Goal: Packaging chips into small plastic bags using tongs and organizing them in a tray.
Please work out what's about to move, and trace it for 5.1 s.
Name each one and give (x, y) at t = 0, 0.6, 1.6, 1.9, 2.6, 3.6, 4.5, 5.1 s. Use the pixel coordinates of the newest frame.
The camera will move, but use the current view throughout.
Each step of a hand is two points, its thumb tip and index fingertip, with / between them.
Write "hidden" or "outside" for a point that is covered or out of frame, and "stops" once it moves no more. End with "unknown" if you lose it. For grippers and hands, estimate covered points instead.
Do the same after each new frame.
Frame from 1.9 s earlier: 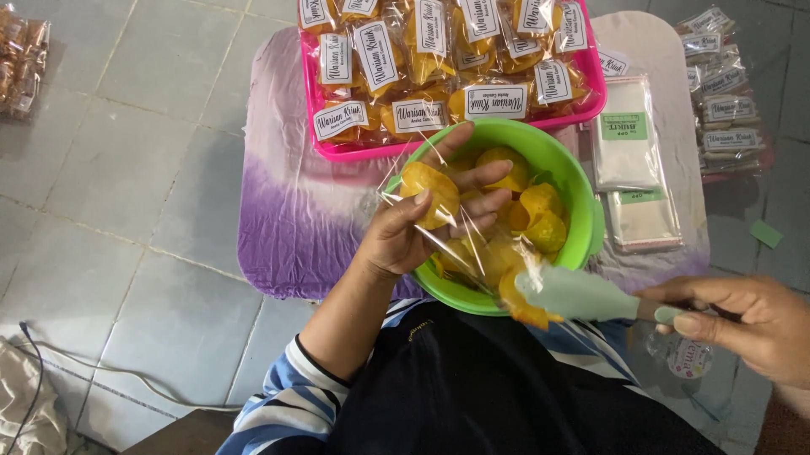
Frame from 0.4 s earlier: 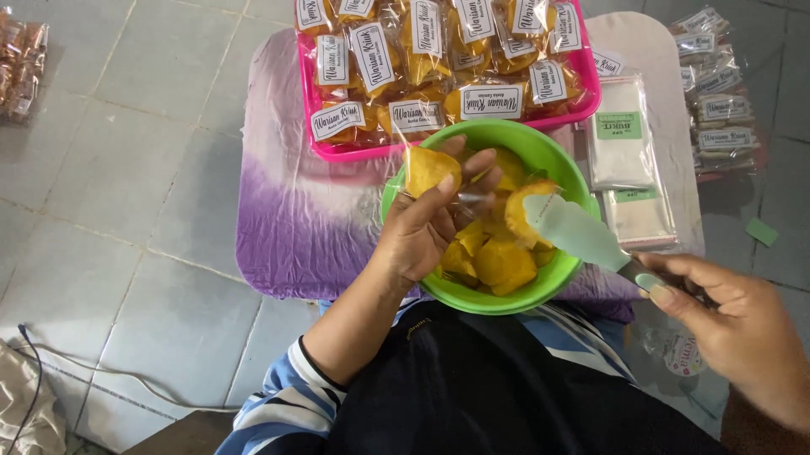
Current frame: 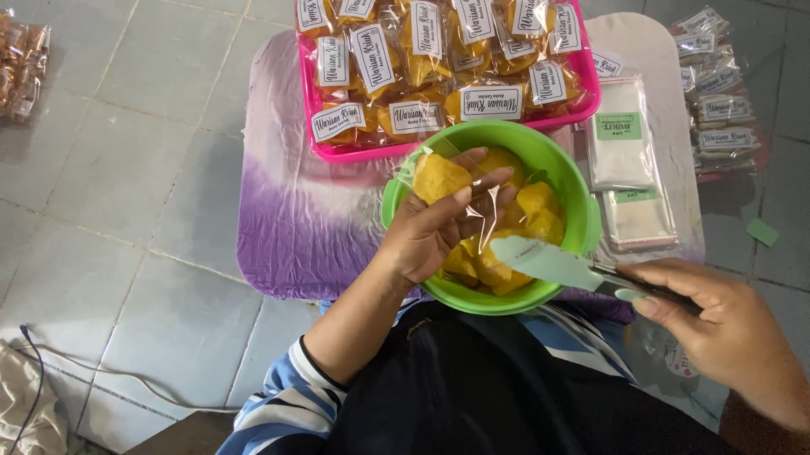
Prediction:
mint green tongs: (592, 276) (593, 270) (597, 262) (592, 259) (596, 259) (605, 265) (637, 267) (629, 280)
clear plastic bag with chips: (466, 202) (473, 207) (440, 176) (448, 180) (439, 176) (454, 179) (461, 199) (466, 230)
yellow chip: (505, 252) (504, 240) (487, 209) (490, 223) (478, 192) (486, 195) (503, 207) (488, 236)
left hand: (467, 193)/(482, 157) (484, 204)/(498, 172) (470, 189)/(468, 154) (486, 204)/(486, 167) (464, 188)/(460, 158) (456, 183)/(510, 179) (401, 194)/(401, 180) (416, 220)/(422, 183)
right hand: (637, 305)/(625, 267) (634, 296)/(622, 261) (639, 299)/(630, 255) (631, 289)/(620, 251) (636, 290)/(625, 250) (645, 293)/(633, 254) (684, 296)/(679, 258) (678, 301)/(669, 268)

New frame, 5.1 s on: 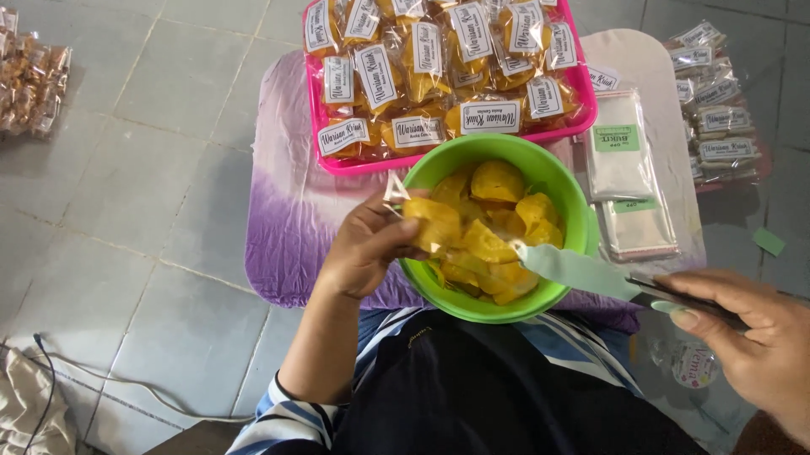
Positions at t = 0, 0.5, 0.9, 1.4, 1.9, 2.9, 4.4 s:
mint green tongs: (629, 287) (627, 286) (618, 289) (645, 275) (577, 277) (594, 232) (576, 240)
clear plastic bag with chips: (466, 238) (488, 246) (493, 249) (461, 214) (451, 162) (441, 154) (452, 158)
left hand: (417, 227)/(423, 192) (454, 248)/(470, 215) (469, 248)/(469, 211) (419, 214)/(414, 189) (402, 184)/(394, 204) (399, 190)/(376, 221) (409, 187)/(402, 171)
right hand: (679, 308)/(669, 274) (672, 306)/(659, 274) (668, 310)/(660, 274) (691, 303)/(685, 262) (637, 295)/(598, 261) (655, 267)/(641, 216) (626, 270)/(586, 216)

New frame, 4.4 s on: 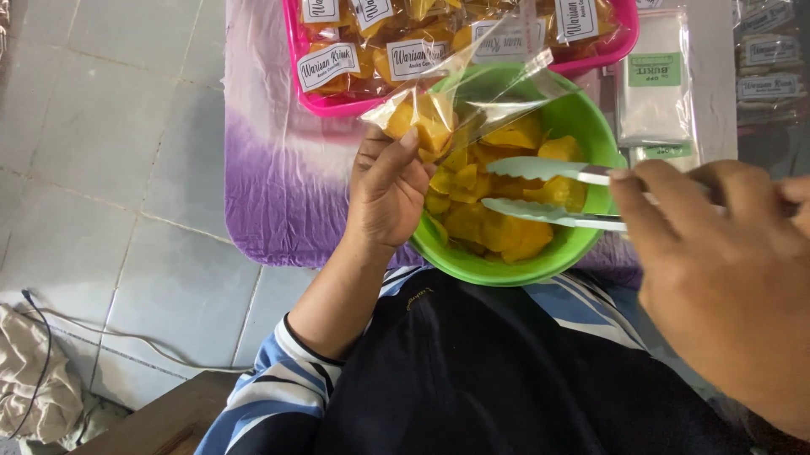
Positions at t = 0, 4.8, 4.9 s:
mint green tongs: (610, 200) hidden (759, 208)
clear plastic bag with chips: (466, 99) (477, 159) (472, 138)
left hand: (413, 135)/(404, 115) (423, 171)/(441, 117) (422, 160)/(439, 111)

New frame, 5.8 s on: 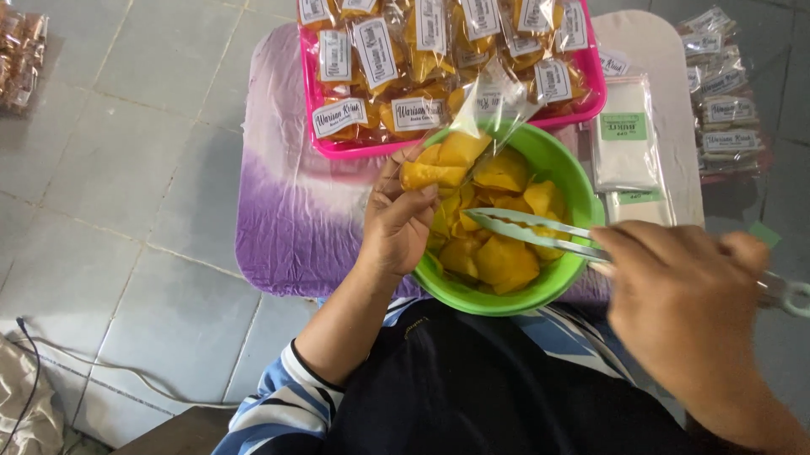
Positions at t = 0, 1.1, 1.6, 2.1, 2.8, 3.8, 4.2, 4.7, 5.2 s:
mint green tongs: (601, 246) (579, 265) (585, 260) (584, 260) (588, 263) (587, 258) (584, 258) (579, 258) (591, 243)
clear plastic bag with chips: (466, 136) (501, 169) (498, 185) (497, 179) (495, 173) stops
left hand: (431, 189)/(418, 155) (437, 185)/(435, 170) (450, 194)/(436, 132) (448, 193)/(434, 132) (445, 189)/(429, 130) (442, 186)/(424, 127) (445, 188)/(429, 127) (447, 189)/(429, 129) (446, 190)/(430, 137)
right hand: (634, 248)/(597, 233) (623, 281)/(609, 255) (626, 283)/(619, 255) (626, 286)/(616, 252) (635, 290)/(626, 257) (625, 282)/(626, 252) (624, 281)/(624, 250) (616, 284)/(617, 249) (624, 283)/(632, 235)

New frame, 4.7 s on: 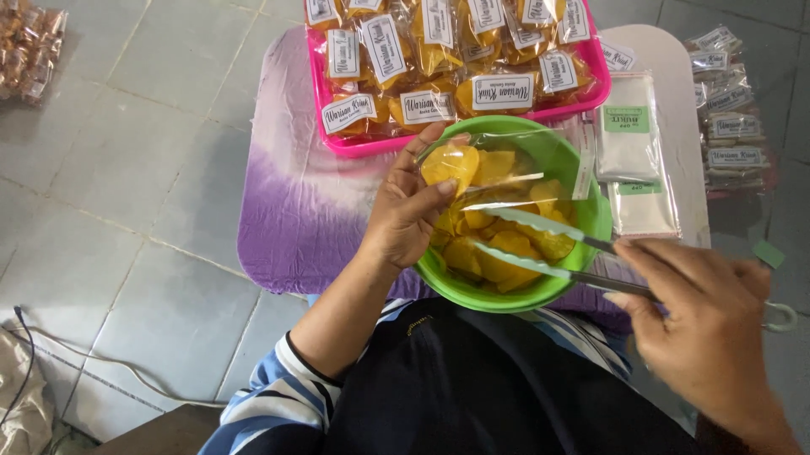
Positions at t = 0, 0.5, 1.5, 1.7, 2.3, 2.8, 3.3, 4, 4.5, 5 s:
mint green tongs: (582, 258) (594, 245) (669, 185) (666, 99) (640, 60) (617, 71) (634, 108) (608, 217) (561, 255) (550, 250)
clear plastic bag with chips: (501, 167) (500, 166) (485, 171) (485, 176) (491, 181) (495, 180) (501, 187) (458, 154) (456, 149) (460, 144)
pink tray of packaged chips: (456, 58) (456, 58) (456, 58) (456, 58) (463, 37) (459, 33) (440, 98) stops
left hand: (454, 184)/(438, 126) (452, 185)/(439, 134) (439, 182)/(425, 135) (437, 183)/(424, 137) (442, 190)/(427, 141) (444, 192)/(430, 142) (447, 195)/(435, 144) (409, 189)/(389, 152) stops
right hand: (619, 285)/(620, 248) (627, 286)/(636, 237) (663, 202)/(646, 190) (658, 123)/(656, 112) (629, 86)/(633, 79) (609, 100)/(610, 92) (632, 143)/(624, 134) (648, 249)/(647, 198) (594, 255)/(559, 238) (582, 251)/(546, 231)

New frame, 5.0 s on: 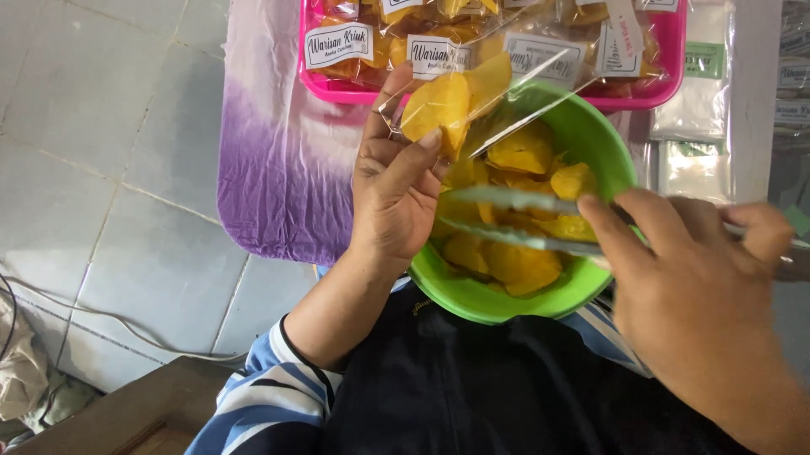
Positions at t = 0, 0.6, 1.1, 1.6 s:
mint green tongs: (589, 231) (682, 241) (676, 254) (638, 215)
clear plastic bag with chips: (506, 78) (490, 82) (501, 83) (469, 74)
left hand: (434, 137)/(403, 70) (437, 140)/(418, 85) (440, 139)/(423, 85) (424, 129)/(404, 77)
right hand: (629, 239)/(590, 207) (756, 276)/(740, 230) (735, 287)/(719, 238) (721, 248)/(675, 196)

